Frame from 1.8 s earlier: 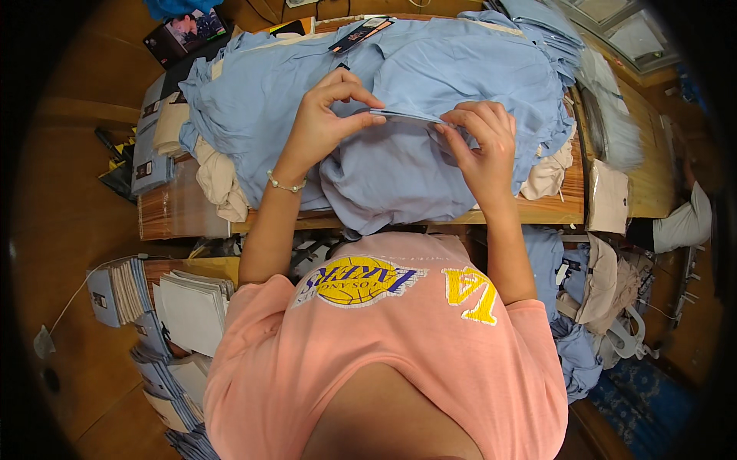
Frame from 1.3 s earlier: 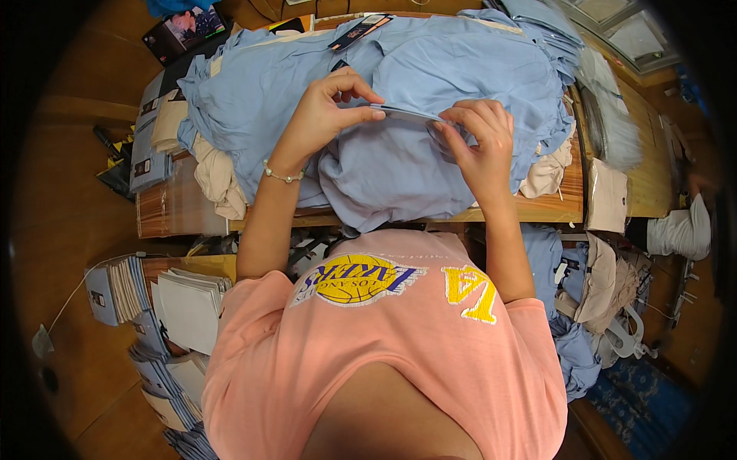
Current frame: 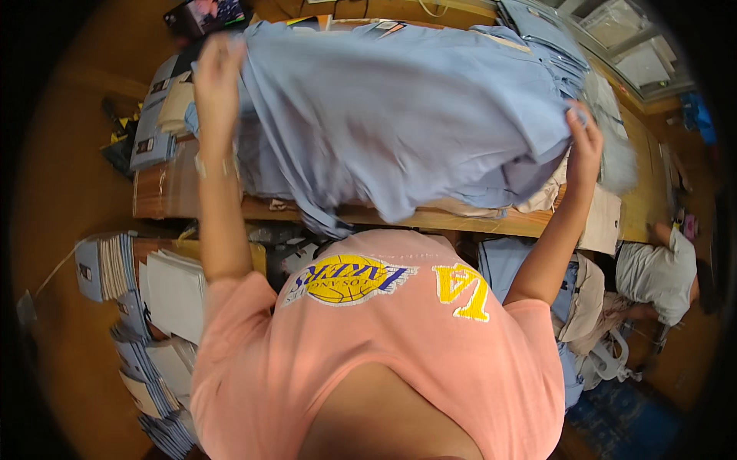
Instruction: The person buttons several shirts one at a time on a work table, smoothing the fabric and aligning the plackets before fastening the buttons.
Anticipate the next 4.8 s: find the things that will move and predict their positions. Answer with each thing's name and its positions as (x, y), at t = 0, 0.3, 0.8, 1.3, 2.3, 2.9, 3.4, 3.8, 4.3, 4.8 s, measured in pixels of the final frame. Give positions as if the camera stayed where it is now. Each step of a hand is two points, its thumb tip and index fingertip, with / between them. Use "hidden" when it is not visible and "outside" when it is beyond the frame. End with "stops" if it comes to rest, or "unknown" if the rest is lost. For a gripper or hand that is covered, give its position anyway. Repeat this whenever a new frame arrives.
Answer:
light blue button shirt: (397, 121) (374, 118) (382, 124) (388, 132) (522, 322) (520, 288) stops
light blue button shirt: hidden hidden hidden hidden (407, 100) (407, 100) (407, 100) (407, 100) (375, 106) (403, 126)
left hand: (244, 58)/(243, 60) (261, 108)/(254, 121) (235, 187)/(242, 188) (186, 153)/(204, 138) (575, 235)/(569, 239) (518, 243)/(511, 226) (469, 252)/(466, 242) (350, 166)/(347, 155) (326, 172)/(321, 167) (369, 186)/(374, 158)
right hand: (560, 109)/(554, 105) (550, 117)/(548, 112) (513, 170)/(518, 171) (496, 189)/(505, 192) (562, 407)/(563, 407) (494, 380)/(497, 379) (516, 312)/(514, 309) (488, 187)/(492, 174) (488, 150)/(492, 149) (508, 156)/(508, 150)

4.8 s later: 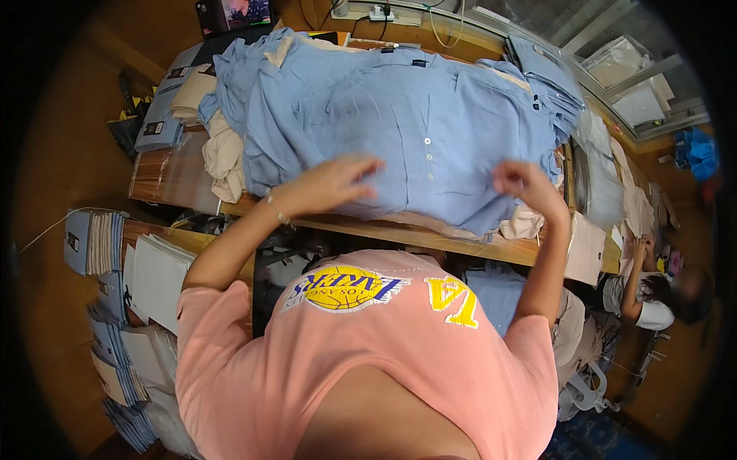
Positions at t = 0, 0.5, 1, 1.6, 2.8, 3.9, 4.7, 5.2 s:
light blue button shirt: (409, 144) (406, 149) (408, 145) (399, 143) (392, 143) (403, 145) stops
left hand: (370, 194)/(379, 169) (406, 103)/(403, 92) (423, 95)/(429, 82) (415, 75)/(413, 66) (373, 133)/(370, 123) (370, 157)/(371, 146) (368, 156)/(370, 143) (363, 161)/(364, 149)
right hand: (500, 183)/(501, 179) (436, 97)/(434, 92) (434, 93)/(432, 90) (423, 176)/(438, 166) (407, 132)/(413, 122) (429, 161)/(434, 158) (430, 171)/(435, 166) (426, 175)/(432, 169)

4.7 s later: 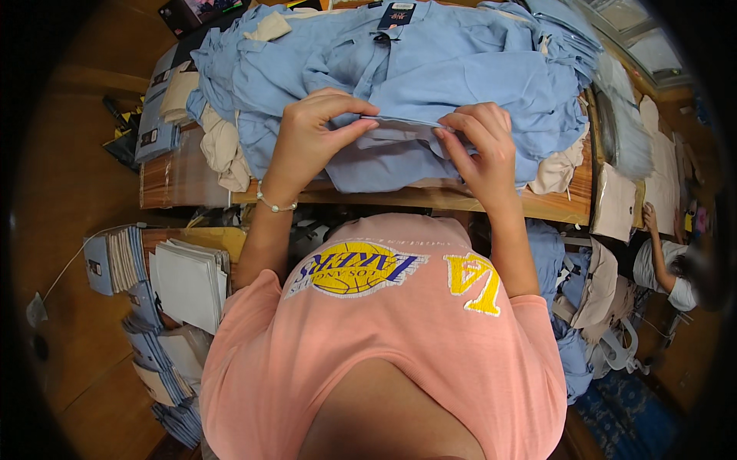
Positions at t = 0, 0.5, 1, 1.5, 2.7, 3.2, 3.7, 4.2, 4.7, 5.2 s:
light blue button shirt: (405, 106) (402, 107) (400, 105) (405, 103) (401, 89) (411, 103) (407, 99) outside outside outside
left hand: (369, 125)/(368, 111) (364, 131)/(363, 118) (367, 131)/(365, 120) (367, 138)/(366, 121) (202, 42)/(199, 40) (302, 173)/(295, 185) (276, 166)/(296, 156) outside unknown
right hand: (443, 132)/(448, 126) (440, 137)/(445, 130) (440, 138)/(445, 132) (443, 143)/(447, 137) (616, 47)/(614, 43) (550, 137)/(548, 142) (600, 156)/(588, 143) unknown

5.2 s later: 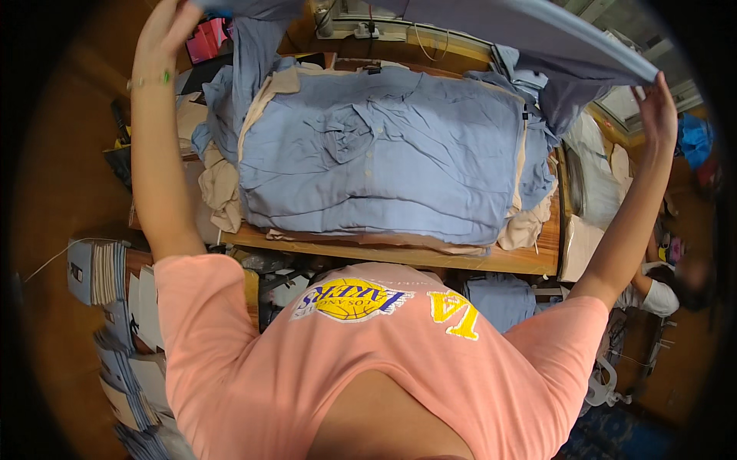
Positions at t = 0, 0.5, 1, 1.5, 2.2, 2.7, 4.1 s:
light blue button shirt: (507, 25) (396, 135) (402, 167) (399, 169) (397, 174) (395, 176) (429, 213)
left hand: outside (217, 181)/(217, 181) (299, 174)/(300, 158) (396, 118)/(386, 114) (403, 111)/(392, 111) (403, 115)/(393, 113) (227, 200)/(243, 188)
right hand: (660, 74)/(649, 66) (577, 208)/(569, 201) (526, 185)/(522, 180) (426, 120)/(429, 119) (418, 116)/(420, 116) (417, 119)/(422, 119) (571, 318)/(572, 311)

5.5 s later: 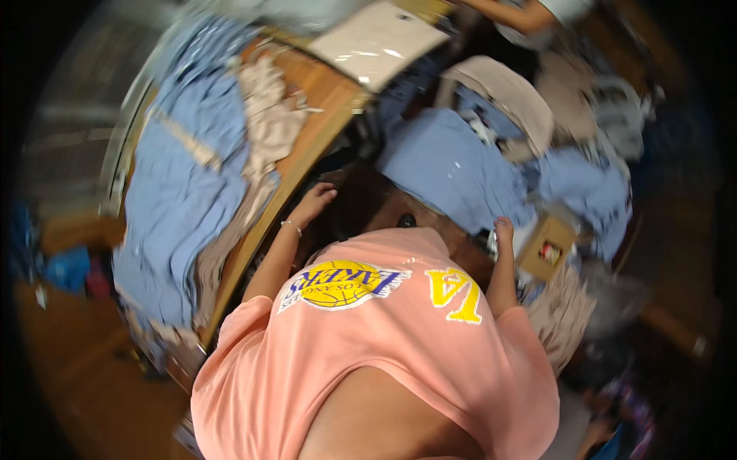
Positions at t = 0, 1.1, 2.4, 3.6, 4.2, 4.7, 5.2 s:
light blue button shirt: (184, 184) (171, 230) (158, 250) (173, 254) (167, 250) stops
left hand: (336, 193)/(334, 186) (144, 256)/(125, 261) (158, 328)/(163, 324) (134, 245)/(130, 241) (118, 254)/(113, 252) (128, 244)/(125, 243) (133, 248)/(129, 246)
right hand: (493, 221)/(496, 216) (163, 178)/(156, 167) (190, 156)/(196, 151) (134, 236)/(132, 233) (197, 246)/(194, 234) (128, 183)/(127, 180) (150, 240)/(145, 229)

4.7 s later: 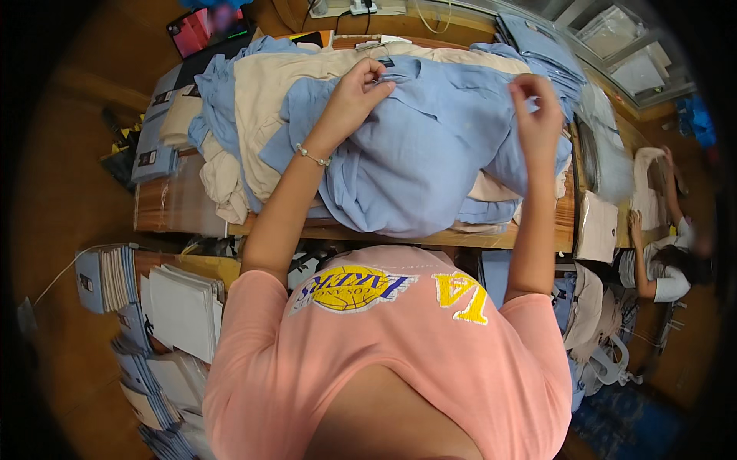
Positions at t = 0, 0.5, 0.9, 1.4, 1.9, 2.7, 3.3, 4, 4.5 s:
left hand: (394, 86)/(389, 78) (387, 94)/(382, 84) (386, 96)/(388, 84) (383, 135)/(381, 128) (374, 140)/(377, 131) (375, 150)/(364, 126) (377, 150)/(363, 136) (358, 149)/(349, 102) (186, 74)/(191, 72)
right hand: (511, 94)/(515, 91) (416, 126)/(427, 112) (422, 121)/(432, 114) (442, 152)/(446, 145) (440, 155)/(445, 146) (438, 168)/(442, 162) (443, 174)/(448, 168) (486, 119)/(494, 109) (624, 94)/(626, 88)

